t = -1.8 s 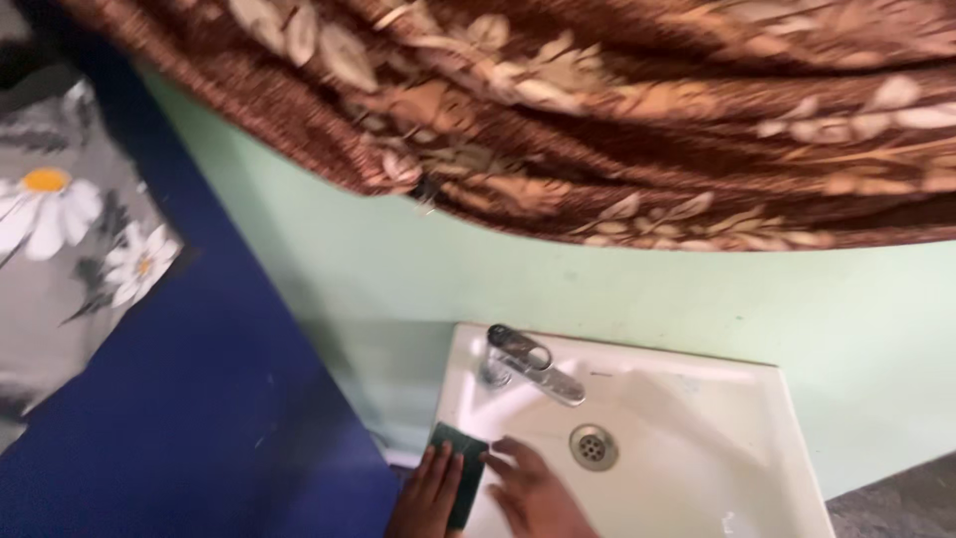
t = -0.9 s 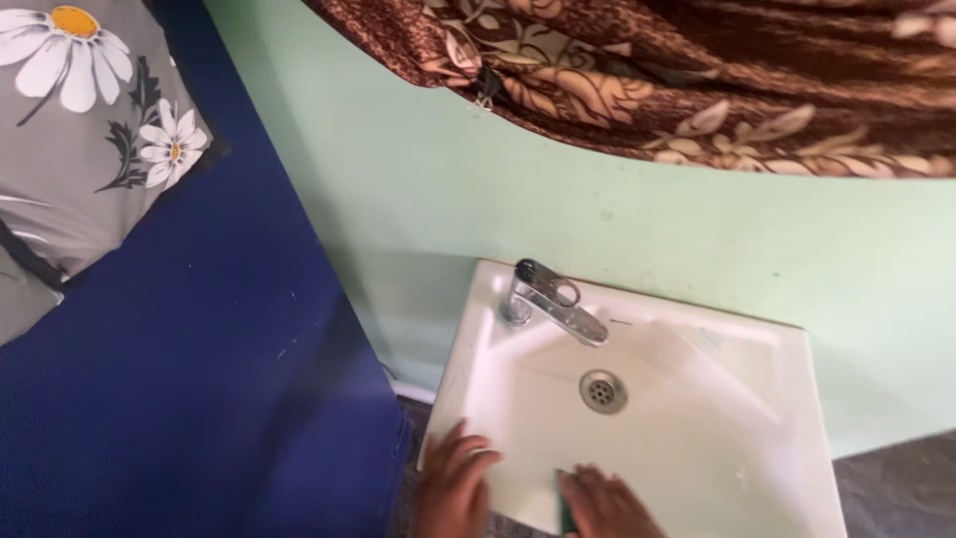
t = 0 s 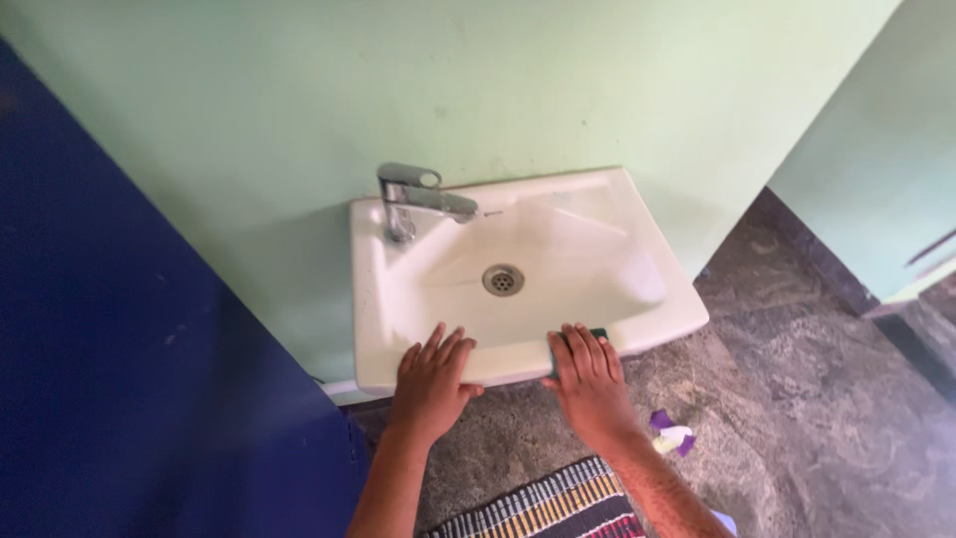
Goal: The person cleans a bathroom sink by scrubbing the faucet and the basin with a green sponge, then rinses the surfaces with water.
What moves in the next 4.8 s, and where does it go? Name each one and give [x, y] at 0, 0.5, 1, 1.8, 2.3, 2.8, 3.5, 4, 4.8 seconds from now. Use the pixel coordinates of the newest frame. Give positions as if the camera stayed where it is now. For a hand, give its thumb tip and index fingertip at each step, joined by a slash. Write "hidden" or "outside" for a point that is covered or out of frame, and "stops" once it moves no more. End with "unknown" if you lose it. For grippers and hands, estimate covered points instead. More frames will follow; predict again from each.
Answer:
green scouring sponge: [580, 347] [565, 340] [505, 350] [503, 345] [598, 338] [593, 364] [686, 302] [666, 293] [648, 220]
left hand: [483, 389]/[470, 340] [482, 384]/[469, 338] [472, 381]/[464, 334] [467, 381]/[458, 333] [467, 384]/[448, 339] [453, 394]/[438, 359] [585, 351]/[584, 329] [557, 369]/[557, 344] [561, 372]/[559, 348]
right hand: [542, 379]/[557, 331] [535, 378]/[535, 339] [498, 388]/[473, 347] [508, 385]/[467, 348] [567, 358]/[578, 323] [633, 336]/[655, 346] [713, 288]/[670, 280] [687, 274]/[652, 271] [661, 211]/[641, 203]

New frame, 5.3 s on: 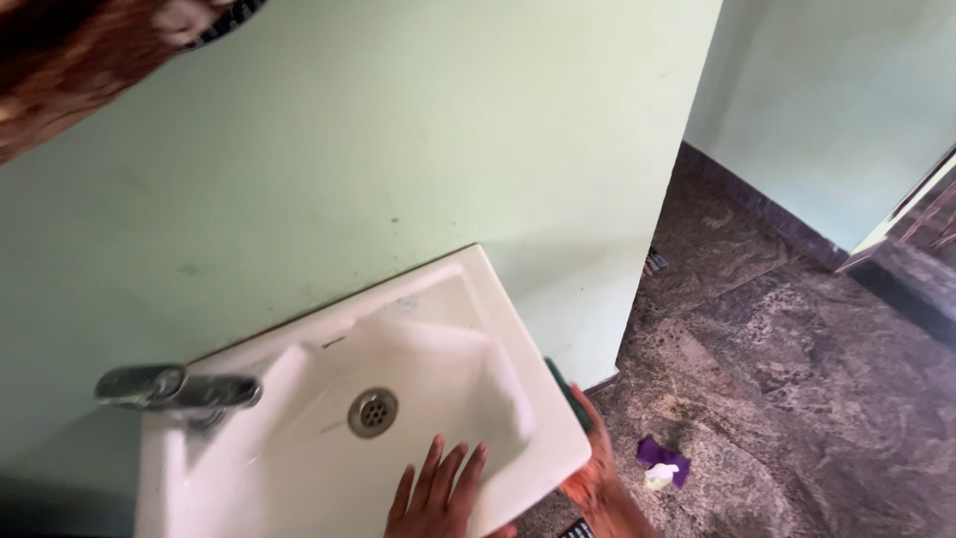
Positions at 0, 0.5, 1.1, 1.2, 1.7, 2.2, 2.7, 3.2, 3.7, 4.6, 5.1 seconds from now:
green scouring sponge: [568, 395] [482, 503] outside outside outside [479, 519] outside outside outside outside outside
left hand: [507, 525]/[478, 442] outside/[374, 505] outside outside outside outside outside outside outside outside outside/[219, 525]
right hand: [577, 401]/[555, 383] [450, 536]/[504, 490] outside/[399, 531] outside/[430, 521] outside [490, 536]/[484, 507] outside outside outside outside/[444, 521] outside/[446, 523]

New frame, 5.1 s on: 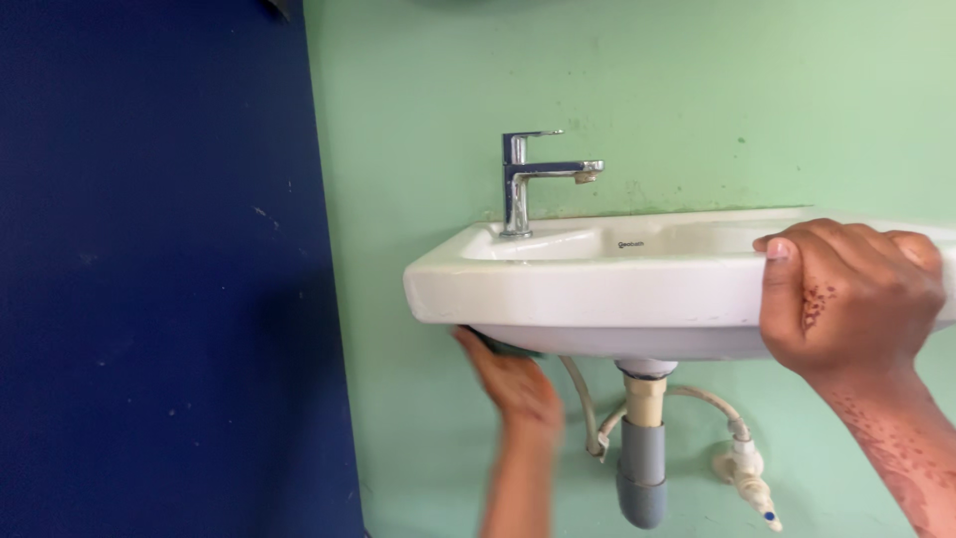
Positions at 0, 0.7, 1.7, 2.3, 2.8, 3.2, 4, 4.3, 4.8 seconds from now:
green scouring sponge: [502, 344] [573, 337] [758, 355] [681, 349] hidden hidden [753, 413] outside [740, 307]
left hand: [457, 329]/[469, 306] [670, 352]/[565, 331] [654, 373]/[682, 329] [600, 284]/[597, 248] [604, 295]/[588, 255] [610, 295]/[594, 254] [606, 301]/[589, 253] [624, 329]/[579, 262] [615, 330]/[573, 262]
right hand: [790, 239]/[775, 274] [791, 240]/[779, 271] [645, 429]/[728, 365] [564, 401]/[645, 350] [926, 385]/[810, 322] [827, 361]/[745, 337] [799, 433]/[780, 426] outside [737, 290]/[739, 251]

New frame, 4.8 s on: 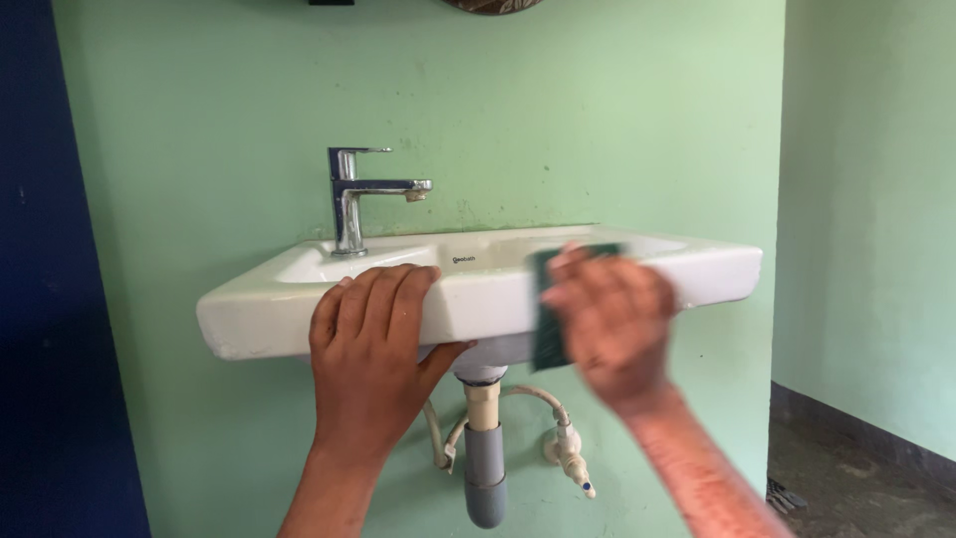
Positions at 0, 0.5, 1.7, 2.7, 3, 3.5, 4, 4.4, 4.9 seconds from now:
green scouring sponge: [568, 303] [480, 272] [641, 292] [624, 257] [623, 278] [511, 314] [351, 366] [248, 331] [284, 244]
left hand: [467, 335]/[423, 272] [442, 320]/[421, 271] [445, 267]/[425, 308] [450, 256]/[427, 294] [438, 270]/[418, 300] unknown
right hand: [565, 289]/[564, 255] [428, 286]/[452, 266] [634, 247]/[630, 249] [568, 250]/[574, 270] [590, 258]/[600, 282] [545, 430]/[555, 425] [313, 426]/[303, 358] [199, 385]/[186, 331] [242, 269]/[247, 241]

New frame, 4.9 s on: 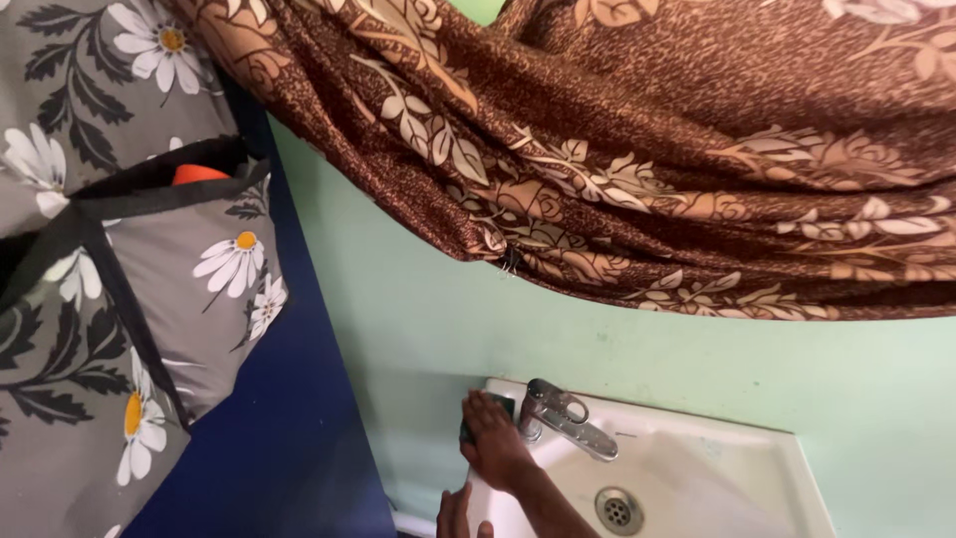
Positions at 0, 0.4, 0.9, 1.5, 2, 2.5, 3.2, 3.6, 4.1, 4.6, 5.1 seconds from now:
green scouring sponge: [488, 415] [496, 463] [495, 467] [502, 460] [529, 474] [753, 488] [708, 470] [750, 480] [757, 514] outside outside
left hand: [485, 507]/[466, 471] [484, 504]/[464, 484] [489, 509]/[463, 480] outside/[476, 489] outside/[484, 482] outside/[495, 482] outside/[507, 481] [536, 514]/[529, 476] [522, 527]/[504, 482] outside/[568, 536] outside
right hand: [464, 450]/[465, 401] [474, 505]/[465, 462] [488, 495]/[474, 453] [495, 494]/[483, 452] [530, 501]/[511, 455] [736, 496]/[732, 462] [710, 496]/[694, 458] [725, 488]/[732, 456] [733, 520]/[737, 487] outside outside

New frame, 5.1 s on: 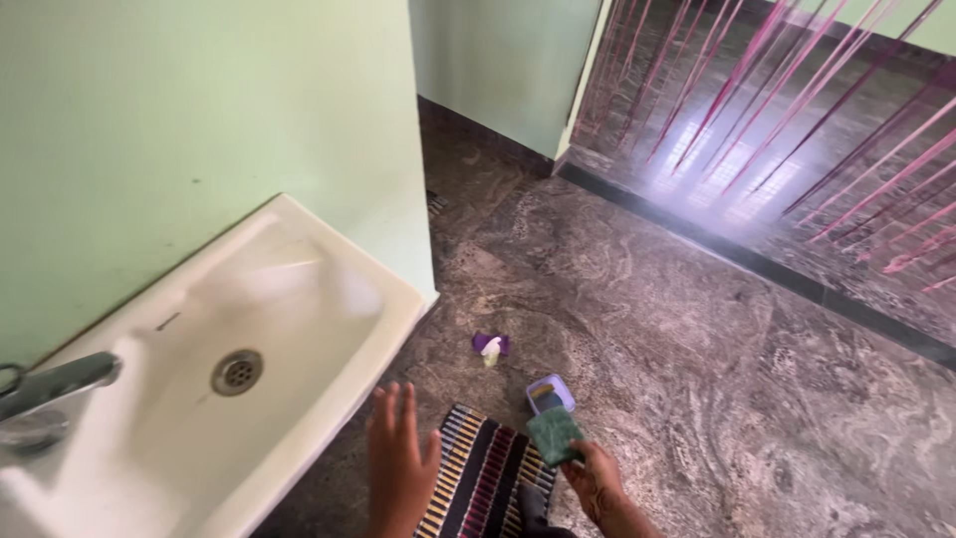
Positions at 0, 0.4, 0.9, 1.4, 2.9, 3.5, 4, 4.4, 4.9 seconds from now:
green scouring sponge: [556, 436] [574, 405] [585, 388] [551, 360] hidden hidden hidden hidden hidden
chrome faucet lever: [7, 378] [7, 378] [7, 378] [7, 378] [7, 378] [13, 342] [17, 349] [23, 348] [26, 366]
left hand: [434, 433]/[406, 388] [492, 407]/[482, 400] [527, 405]/[519, 407] [517, 383]/[511, 386] [75, 417]/[16, 394] [73, 344]/[16, 316] [58, 339]/outside [53, 336]/outside outside
right hand: [574, 438]/[571, 438] [589, 413]/[595, 417] [593, 402]/[596, 409] [587, 400]/[584, 402] [380, 289]/[364, 286] [198, 361]/[190, 365] [133, 404]/[153, 408] [146, 389]/[162, 398] [181, 322]/[181, 333]

